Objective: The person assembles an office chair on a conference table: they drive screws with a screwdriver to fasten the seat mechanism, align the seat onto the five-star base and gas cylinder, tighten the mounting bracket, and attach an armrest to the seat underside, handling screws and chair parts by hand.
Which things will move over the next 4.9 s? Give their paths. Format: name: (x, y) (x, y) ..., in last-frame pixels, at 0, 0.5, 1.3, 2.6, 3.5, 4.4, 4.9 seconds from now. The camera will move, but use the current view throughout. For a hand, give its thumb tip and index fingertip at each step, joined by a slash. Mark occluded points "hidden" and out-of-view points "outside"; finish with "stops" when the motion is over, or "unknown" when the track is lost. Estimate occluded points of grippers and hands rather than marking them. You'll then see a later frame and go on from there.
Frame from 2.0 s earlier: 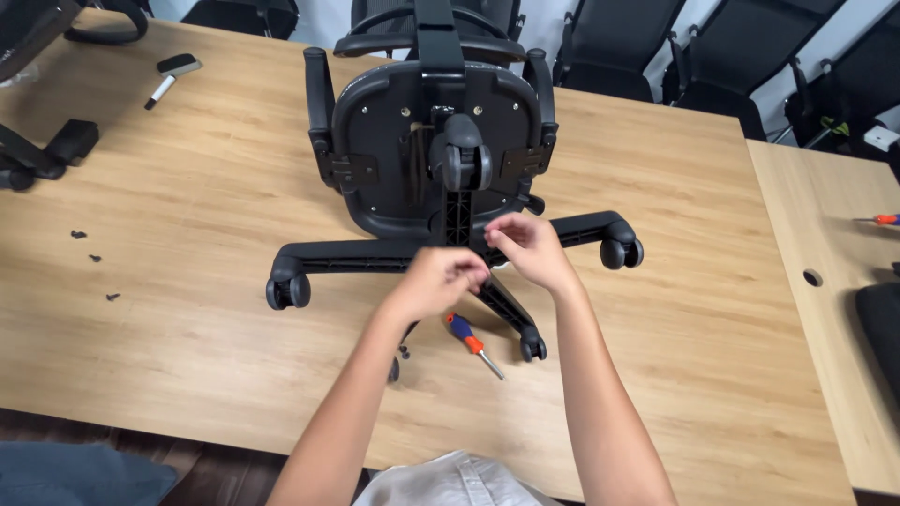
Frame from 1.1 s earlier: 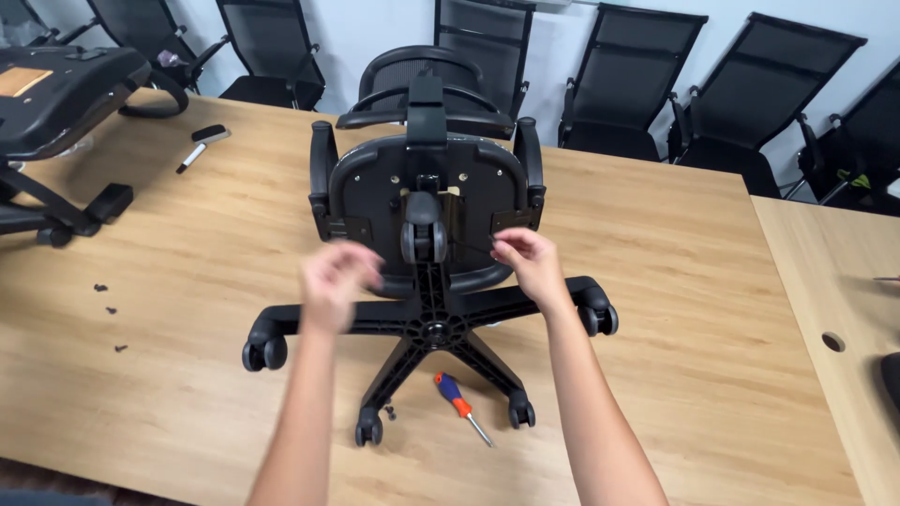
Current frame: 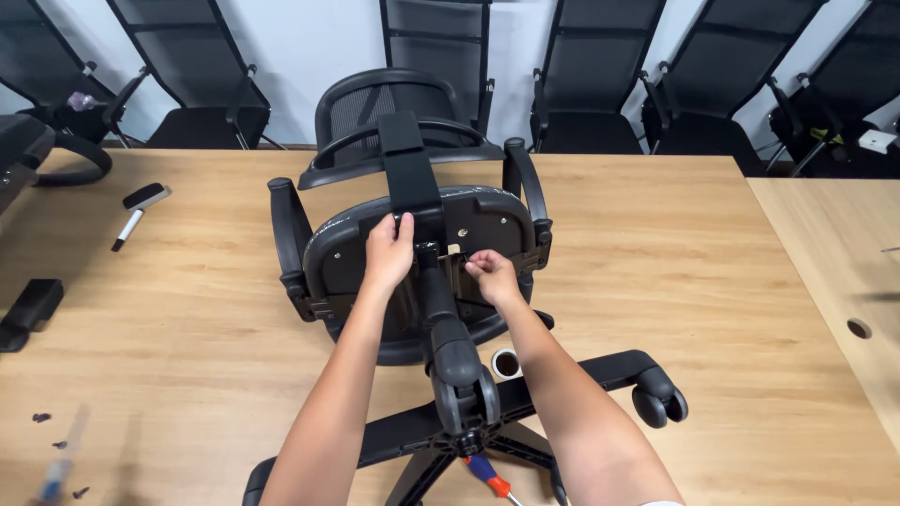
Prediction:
black office chair: (429, 278) (423, 276) (417, 270) (417, 274) (421, 270) (430, 324) (421, 350)
small black screw: (465, 261) (464, 255) hidden hidden hidden (519, 469) (519, 469)
left hand: (409, 214)/(407, 227) (407, 220)/(403, 239) (398, 185)/(400, 200) (397, 189)/(399, 204) (394, 207)/(398, 225) (410, 314)/(398, 323) (420, 399)/(411, 391)
right hand: (467, 262)/(469, 259) (464, 257)/(468, 255) (457, 252)/(461, 247) (455, 251)/(458, 239) (450, 261)/(449, 237) (488, 347)/(485, 343) (511, 442)/(521, 451)

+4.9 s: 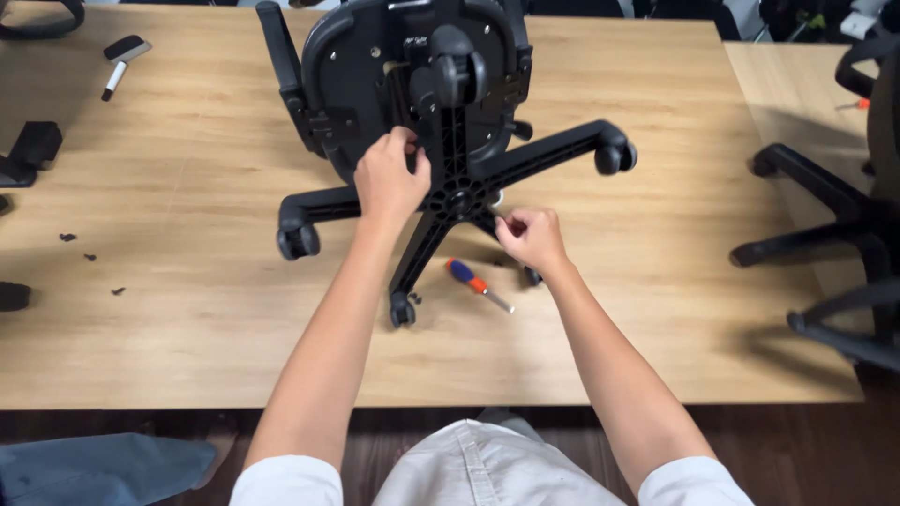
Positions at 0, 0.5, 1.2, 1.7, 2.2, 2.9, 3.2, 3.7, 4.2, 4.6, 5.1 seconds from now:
black office chair: (422, 96) (409, 82) (424, 101) (405, 127) (443, 89) (436, 89) (433, 88) (436, 76) (435, 72) (435, 68) (430, 82)
small black screw: (499, 263) (495, 264) hidden hidden (497, 81) (464, 86) (461, 84) (465, 81) (467, 65) (467, 60) (465, 58)
left hand: (420, 151)/(412, 141) (435, 199)/(432, 192) (430, 193)/(426, 184) (383, 146)/(380, 140) (401, 17)/(391, 34) (417, 24)/(421, 40) (415, 25)/(415, 42) (418, 27)/(421, 40) (415, 9)/(416, 19) outside (413, 7)/(396, 25)
right hand: (499, 218)/(508, 228) (490, 265)/(495, 257) (492, 264)/(487, 262) (518, 175)/(523, 166) (500, 85)/(505, 80) (466, 92)/(469, 89) (464, 91)/(468, 86) (465, 92)/(471, 80) (468, 74)/(482, 50) (468, 69)/(484, 51) (470, 67)/(487, 55)

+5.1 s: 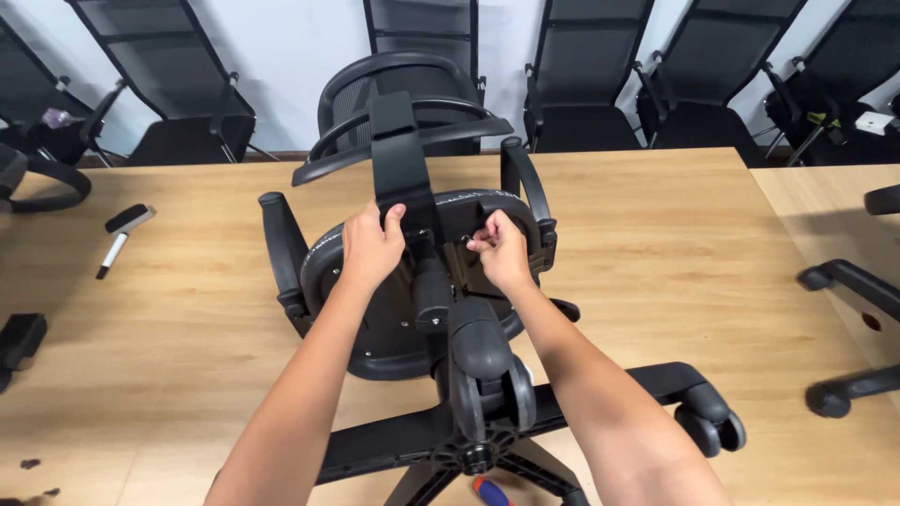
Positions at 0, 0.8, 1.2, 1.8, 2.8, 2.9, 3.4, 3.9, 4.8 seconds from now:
orange and blue screwdriver: (492, 495) (492, 495) (492, 495) (492, 495) (492, 495) (492, 495) (492, 495) (492, 495) (504, 471)
left hand: (401, 206)/(383, 222) (404, 203)/(384, 226) (396, 199)/(375, 223) (395, 201)/(376, 224) (401, 195)/(381, 211) (398, 195)/(379, 211) (396, 192)/(378, 210) (394, 185)/(378, 200) (408, 172)/(389, 190)
right hand: (474, 243)/(492, 235) (474, 247)/(486, 244) (465, 244)/(483, 227) (470, 248)/(456, 188) (465, 256)/(458, 195) (469, 252)/(462, 192) (476, 248)/(461, 182) (535, 369)/(538, 371) (503, 490)/(504, 457)

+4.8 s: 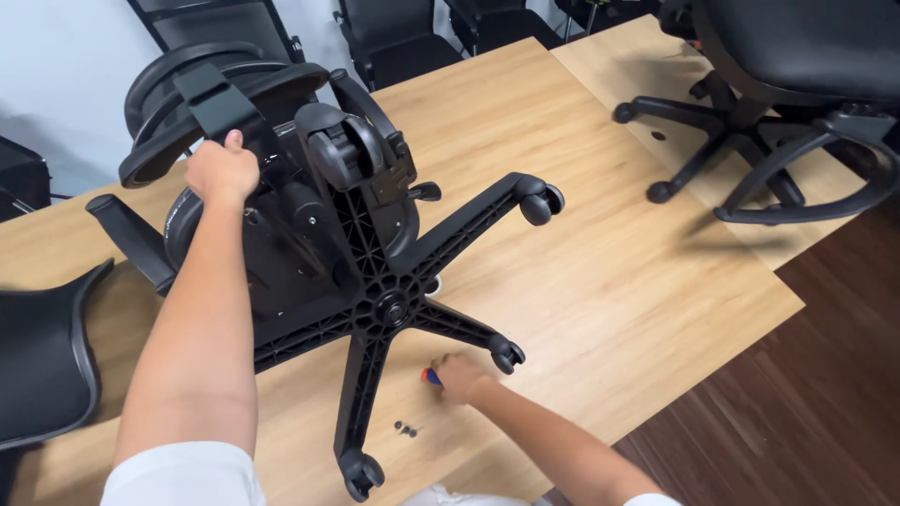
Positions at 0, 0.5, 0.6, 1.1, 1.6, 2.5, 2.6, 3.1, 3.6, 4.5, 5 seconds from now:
black office chair: (307, 222) (303, 224) (301, 226) (290, 238) (280, 223) (290, 239) (290, 240) (296, 242) stops
orange and blue screwdriver: (439, 377) (435, 407) (445, 395) (404, 181) (375, 200) (356, 196) (356, 197) (355, 196) (354, 194) hidden hidden
left hand: (239, 132)/(228, 158) (234, 136)/(224, 160) (231, 137)/(221, 162) (227, 156)/(218, 173) (213, 148)/(201, 166) (211, 146)/(201, 170) (210, 145)/(198, 170) (214, 146)/(199, 169) (217, 146)/(204, 172) (219, 147)/(206, 165) (219, 150)/(208, 179)
right hand: (445, 393)/(437, 367) (446, 415)/(425, 399) (455, 402)/(426, 382) (409, 198)/(438, 156) (368, 202)/(393, 192) (360, 207)/(362, 194) (357, 209)/(361, 196) (354, 211)/(359, 202) (354, 212)/(358, 200) (352, 217)/(357, 204) (353, 227)/(350, 210)

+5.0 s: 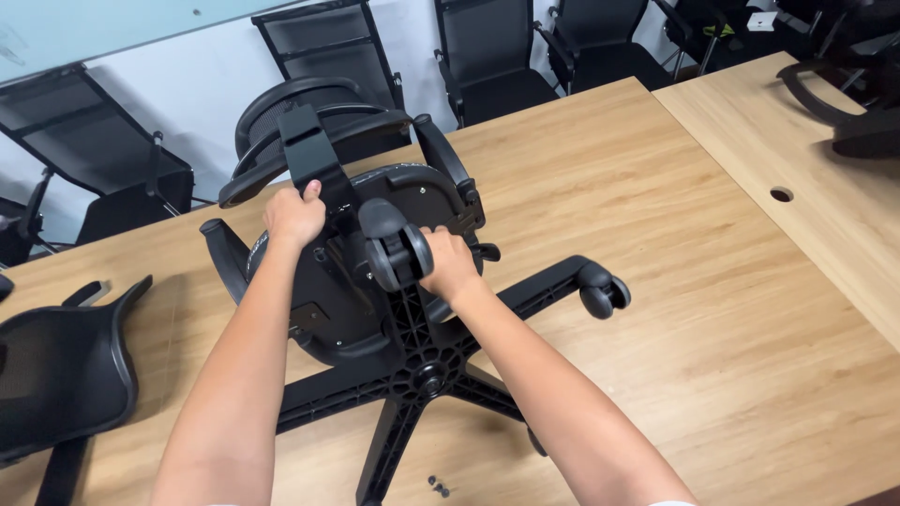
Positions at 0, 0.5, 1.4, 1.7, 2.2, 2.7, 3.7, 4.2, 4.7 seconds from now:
black office chair: (374, 264) (364, 269) (361, 265) (360, 266) (361, 268) (356, 267) (367, 260) stops
orange and blue screwdriver: hidden hidden hidden (438, 283) hidden hidden (410, 247) stops
right hand: (420, 259)/(418, 243) (414, 271)/(417, 255) (409, 258)/(414, 228) (413, 239)/(410, 256) (402, 272)/(412, 262) (395, 259)/(411, 242) (411, 256)/(425, 245) (406, 261)/(422, 251) (413, 259)/(427, 249)

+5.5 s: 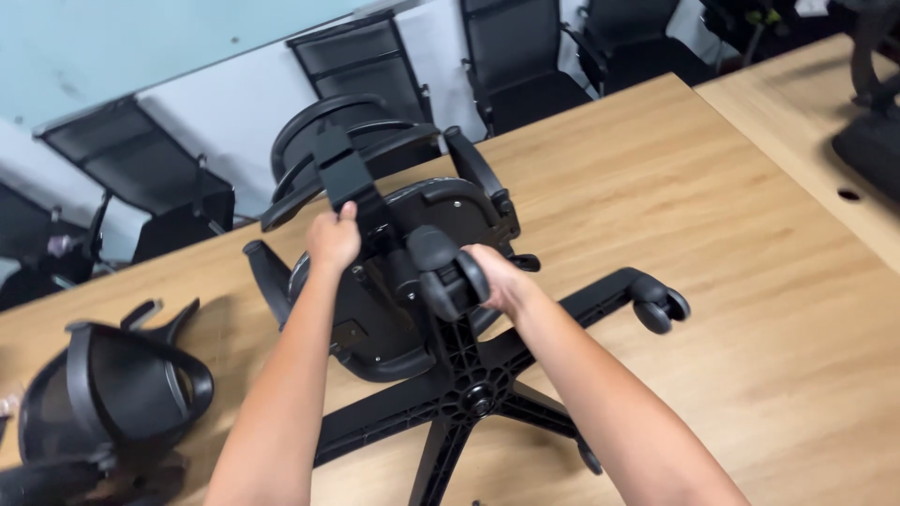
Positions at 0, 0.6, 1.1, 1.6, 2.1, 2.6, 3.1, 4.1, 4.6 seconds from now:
orange and blue screwdriver: (444, 262) (446, 266) (423, 208) (412, 211) (378, 195) (378, 196) (383, 194) (379, 185) (387, 188)
left hand: (348, 202)/(342, 226) (352, 196)/(352, 219) (351, 195)/(353, 218) (348, 202)/(349, 225) (349, 204)/(348, 227) (350, 208)/(338, 227) (351, 236)/(343, 224) (352, 218)/(335, 221) (361, 217)/(340, 224)
right hand: (458, 252)/(444, 257) (456, 236)/(449, 250) (419, 240)/(398, 185) (411, 242)/(390, 185) (362, 223)/(360, 203) (363, 221)/(360, 202) (368, 218)/(378, 200) (359, 204)/(371, 195) (367, 201)/(382, 201)

